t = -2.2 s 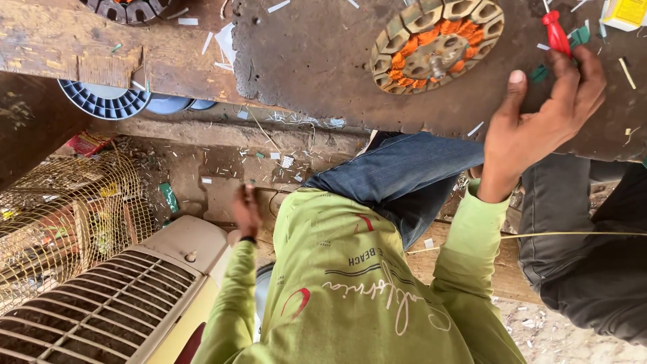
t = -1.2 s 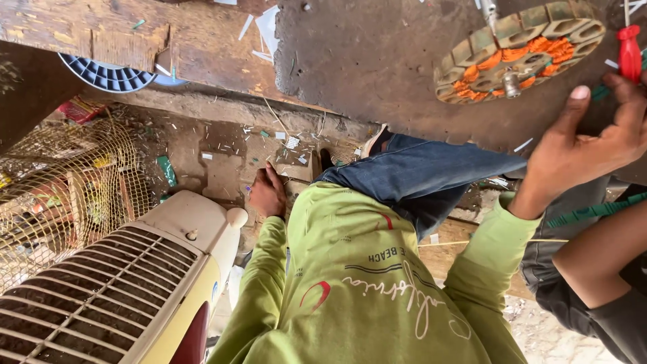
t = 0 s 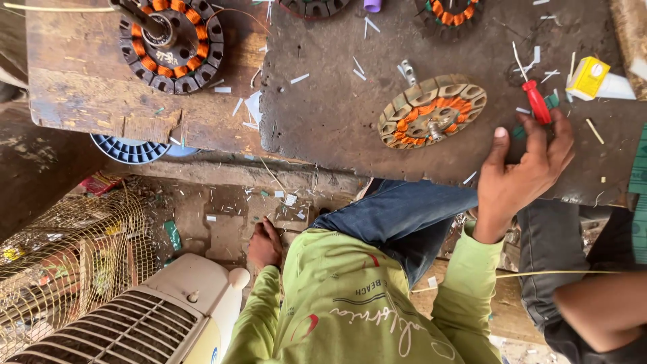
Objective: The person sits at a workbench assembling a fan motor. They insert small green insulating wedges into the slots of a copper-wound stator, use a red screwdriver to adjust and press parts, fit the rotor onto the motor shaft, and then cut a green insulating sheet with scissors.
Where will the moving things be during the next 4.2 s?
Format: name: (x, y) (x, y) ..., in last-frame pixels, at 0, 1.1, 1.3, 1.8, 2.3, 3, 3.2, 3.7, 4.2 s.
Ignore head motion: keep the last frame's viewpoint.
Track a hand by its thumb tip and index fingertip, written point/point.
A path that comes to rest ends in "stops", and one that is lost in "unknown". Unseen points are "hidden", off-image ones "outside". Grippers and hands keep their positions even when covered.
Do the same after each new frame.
narrow green insulating paper offcut: (639, 182) (639, 182) (639, 182) (639, 182) (639, 182) (624, 139) (637, 139) outside outside
left hand: (266, 220)/(265, 227) (265, 218)/(263, 228) (267, 217)/(263, 225) (265, 218)/(261, 228) (266, 221)/(263, 228) (294, 202)/(288, 196) (319, 196)/(314, 187) (338, 199)/(337, 185) (345, 198)/(345, 187)
right hand: (498, 137)/(517, 123) (529, 191)/(531, 177) (465, 220)/(459, 216) (637, 237)/outside (569, 185)/(637, 177) (533, 171)/(558, 154) (545, 174)/(574, 159) outside/(640, 140) unknown

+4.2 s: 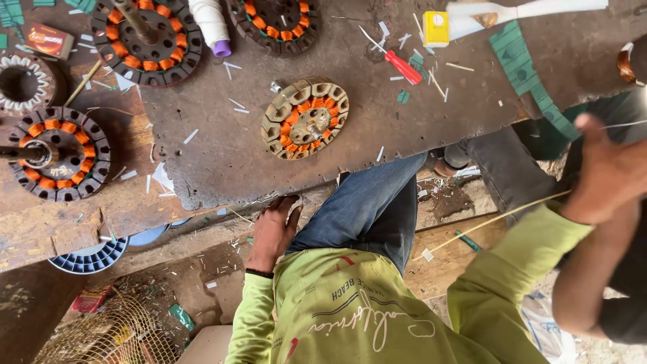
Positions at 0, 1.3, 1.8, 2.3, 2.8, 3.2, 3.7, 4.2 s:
copper-wound stator with beige rim and shaft: (305, 119) (305, 119) (305, 119) (305, 119) (305, 119) (312, 117) (320, 114) (329, 110)
large green insulating sheet: hidden hidden (473, 109) (445, 112) (509, 118) (375, 171) (289, 188) (231, 192)
left hand: (299, 207)/(296, 197) (303, 216)/(301, 205) (343, 220)/(340, 206) (360, 208)/(387, 205) (390, 241)/(395, 218) (238, 224)/(284, 201) (236, 265)/(215, 235) (214, 269)/(191, 256)

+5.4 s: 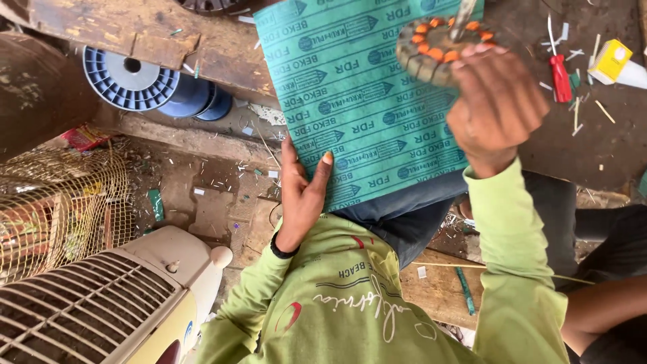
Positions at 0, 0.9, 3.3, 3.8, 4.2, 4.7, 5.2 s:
copper-wound stator with beige rim and shaft: (443, 49) (437, 73) (456, 79) stops
large green insulating sheet: (366, 101) (360, 99) (381, 89) stops
metal scissors: hidden hidden hidden (296, 193) (264, 191) (393, 205) (365, 225)
left hand: (329, 155)/(305, 127) (338, 156)/(311, 123) (300, 203)/(295, 181) (304, 201)/(295, 182) (272, 182)/(264, 174) (404, 236)/(401, 187) (369, 227)/(370, 217)
right hand: (474, 72)/(460, 63) (451, 143)/(474, 102) unknown

